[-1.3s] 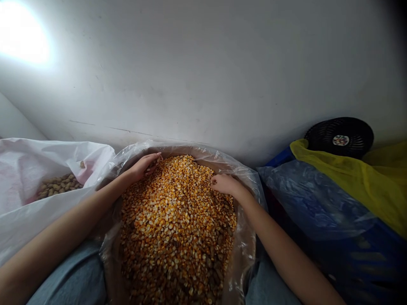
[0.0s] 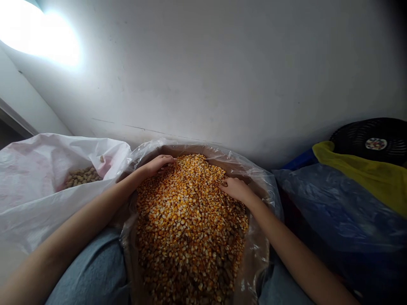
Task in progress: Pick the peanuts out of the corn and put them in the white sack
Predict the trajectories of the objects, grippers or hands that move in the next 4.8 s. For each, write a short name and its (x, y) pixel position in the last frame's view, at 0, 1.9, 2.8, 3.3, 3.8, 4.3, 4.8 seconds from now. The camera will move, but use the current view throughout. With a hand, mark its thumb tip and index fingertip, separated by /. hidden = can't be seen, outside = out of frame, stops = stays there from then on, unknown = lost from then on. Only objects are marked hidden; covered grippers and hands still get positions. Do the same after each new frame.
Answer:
left hand: (176, 159)/(172, 165) outside (136, 223)/(148, 207) (201, 272)/(214, 268) (201, 201)/(211, 194) (193, 195)/(199, 189) (206, 220)/(203, 215)

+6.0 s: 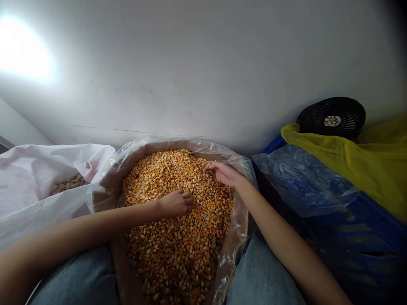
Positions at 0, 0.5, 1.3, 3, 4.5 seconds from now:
left hand: (190, 209)/(190, 209) (192, 208)/(192, 205) (192, 211)/(191, 212) (194, 177)/(191, 184) (197, 181)/(196, 178)
right hand: (209, 168)/(205, 167) (210, 163)/(213, 170) (222, 183)/(220, 180) (215, 163)/(210, 169) (204, 167)/(203, 170)

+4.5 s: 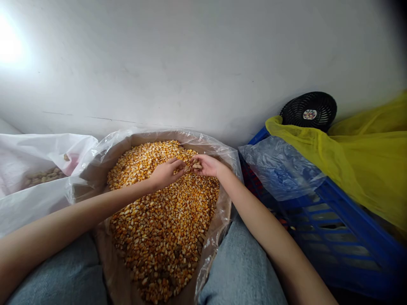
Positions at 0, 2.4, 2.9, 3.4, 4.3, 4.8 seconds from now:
handful of peanuts: (197, 166) (201, 161) (202, 157) stops
left hand: (185, 172)/(185, 169) (188, 216)/(201, 207) (200, 222)/(211, 213) (209, 215)/(218, 205) (196, 217)/(202, 207) (174, 172)/(183, 161)
right hand: (192, 158)/(191, 161) (198, 153)/(195, 154) (199, 149)/(196, 149) (200, 152)/(196, 152) (202, 149)/(197, 149) (202, 148)/(197, 148)

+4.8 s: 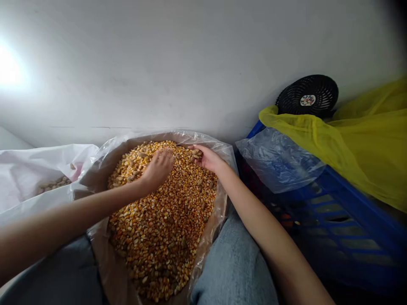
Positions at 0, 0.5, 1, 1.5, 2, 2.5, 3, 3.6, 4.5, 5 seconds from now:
handful of peanuts: (197, 155) (198, 154) (198, 154) (206, 148) (206, 152) (208, 150) (206, 149) (195, 158) (184, 161) (175, 170)
left hand: (169, 172)/(178, 161) (208, 196)/(214, 186) (161, 164)/(165, 157) unknown
right hand: (195, 147)/(190, 147) (196, 147)/(192, 148) (197, 145)/(193, 147) (207, 140)/(203, 139) (205, 146)/(203, 145) (208, 144)/(205, 143) (206, 143)/(204, 142) (195, 150)/(191, 150) (185, 153)/(179, 154) (174, 158)/(168, 163)

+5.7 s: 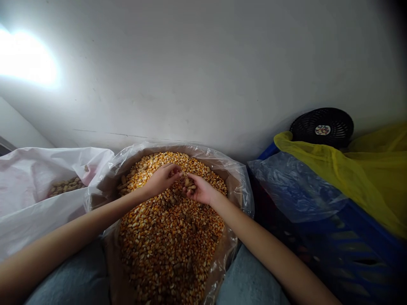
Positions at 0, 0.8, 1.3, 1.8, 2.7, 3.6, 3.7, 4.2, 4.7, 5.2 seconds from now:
handful of peanuts: (189, 184) (192, 183) (194, 183) (194, 183) (191, 182) (189, 189) (189, 184) (199, 178) (192, 181) (194, 180)
left hand: (181, 176)/(182, 174) (181, 182)/(179, 181) (176, 195)/(176, 192) (179, 185)/(176, 185) (179, 173)/(178, 172) (189, 178)/(190, 174) (185, 173)/(187, 169) (187, 191)/(187, 190) (179, 169)/(182, 166) (175, 175)/(175, 174)
right hand: (187, 175)/(184, 178) (190, 173)/(186, 177) (192, 174)/(187, 176) (190, 172)/(188, 176) (191, 168)/(186, 174) (188, 171)/(186, 180) (189, 170)/(185, 178) (201, 167)/(194, 169) (193, 167)/(187, 173) (195, 168)/(189, 172)

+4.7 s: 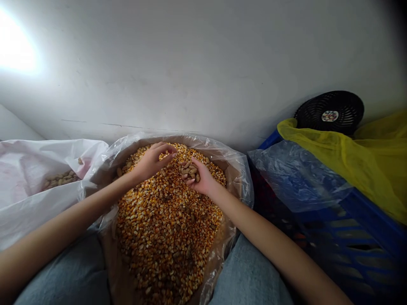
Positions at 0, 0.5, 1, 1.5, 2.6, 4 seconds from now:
left hand: (176, 160)/(179, 157) (172, 167)/(173, 165) (162, 159)/(162, 157) (172, 161)/(171, 160) (186, 156)/(188, 153) (174, 196)/(176, 190)

